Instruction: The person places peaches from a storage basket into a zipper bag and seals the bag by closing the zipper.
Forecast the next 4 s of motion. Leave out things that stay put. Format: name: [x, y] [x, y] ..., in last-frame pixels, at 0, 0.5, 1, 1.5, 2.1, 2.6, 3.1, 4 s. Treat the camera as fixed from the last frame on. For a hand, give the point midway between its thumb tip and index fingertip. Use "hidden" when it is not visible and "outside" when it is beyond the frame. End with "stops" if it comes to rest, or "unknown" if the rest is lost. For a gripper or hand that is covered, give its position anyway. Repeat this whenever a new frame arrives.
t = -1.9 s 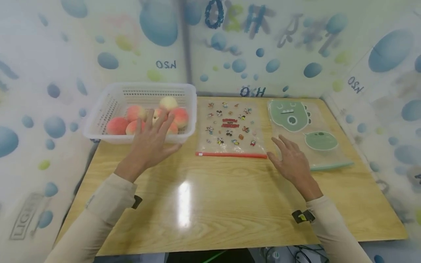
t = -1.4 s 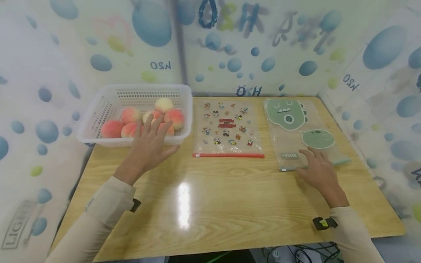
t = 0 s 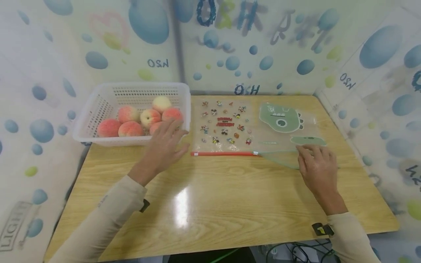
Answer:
clear zipper bag with green dinosaur print: [289, 131] [273, 137] [264, 138] [262, 138] [263, 138] [263, 139] [260, 139] [255, 137]
left hand: [183, 138] [195, 141] [223, 155] [229, 156] [228, 152] [228, 150] stops
right hand: [296, 148] [271, 150] [259, 151] [256, 152] [257, 154] [261, 165] [264, 168] [267, 168]

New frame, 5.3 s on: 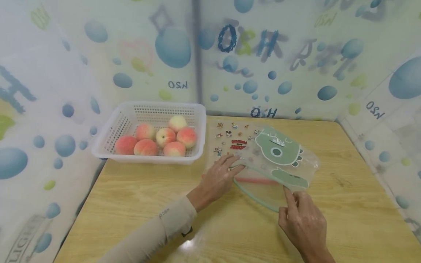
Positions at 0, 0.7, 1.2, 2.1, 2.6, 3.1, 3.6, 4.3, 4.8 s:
left hand: [235, 169] [239, 166] [233, 166] [210, 147] [186, 139] [178, 142] [175, 148] stops
right hand: [285, 196] [280, 196] [280, 193] [280, 191] [281, 191] [278, 189] stops

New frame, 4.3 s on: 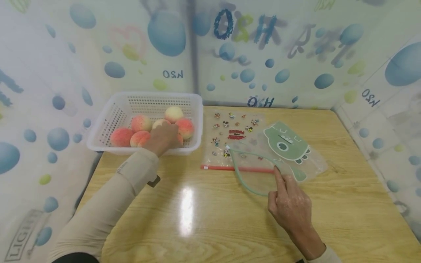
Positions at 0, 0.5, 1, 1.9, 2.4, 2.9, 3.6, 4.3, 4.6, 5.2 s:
pink-orange peach: [176, 140] [177, 140] [180, 137] [188, 135] [187, 134] [189, 134] [191, 136] [200, 144] [205, 148] [218, 158]
left hand: [172, 140] [172, 140] [178, 136] [184, 135] [186, 134] [187, 135] [188, 137] [198, 145] [204, 149] [217, 160]

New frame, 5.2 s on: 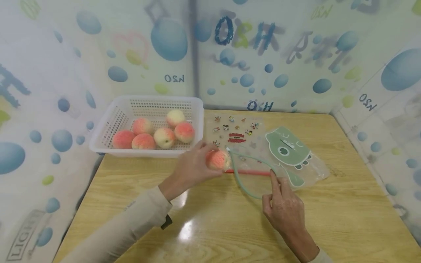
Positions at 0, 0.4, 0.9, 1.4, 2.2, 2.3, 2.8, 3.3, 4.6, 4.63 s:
pink-orange peach: [218, 160] [224, 167] [230, 170] [251, 182] [262, 175] stops
left hand: [217, 162] [222, 168] [226, 172] [238, 175] [233, 171] [233, 171] [230, 165] [220, 154] [200, 142] [199, 142]
right hand: [269, 182] [267, 182] [264, 182] [259, 183] [268, 180] stops

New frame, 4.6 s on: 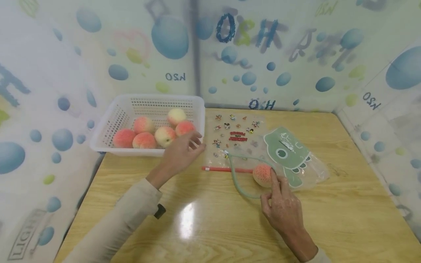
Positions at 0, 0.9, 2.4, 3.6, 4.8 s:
left hand: [200, 142] [188, 137] [172, 129] [169, 134] [166, 127]

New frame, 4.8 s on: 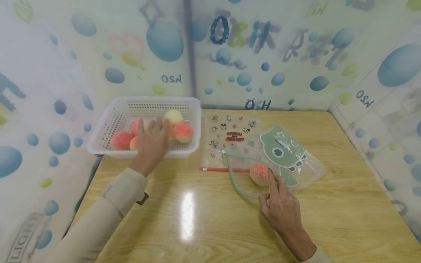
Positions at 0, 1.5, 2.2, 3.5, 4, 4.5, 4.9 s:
yellow and red peach with dark stem spot: [166, 132] [191, 136] [202, 140] [236, 171] [238, 175] [242, 178] [243, 180]
left hand: [163, 128] [187, 137] [199, 141] [230, 172] [232, 176] [233, 181] [234, 188]

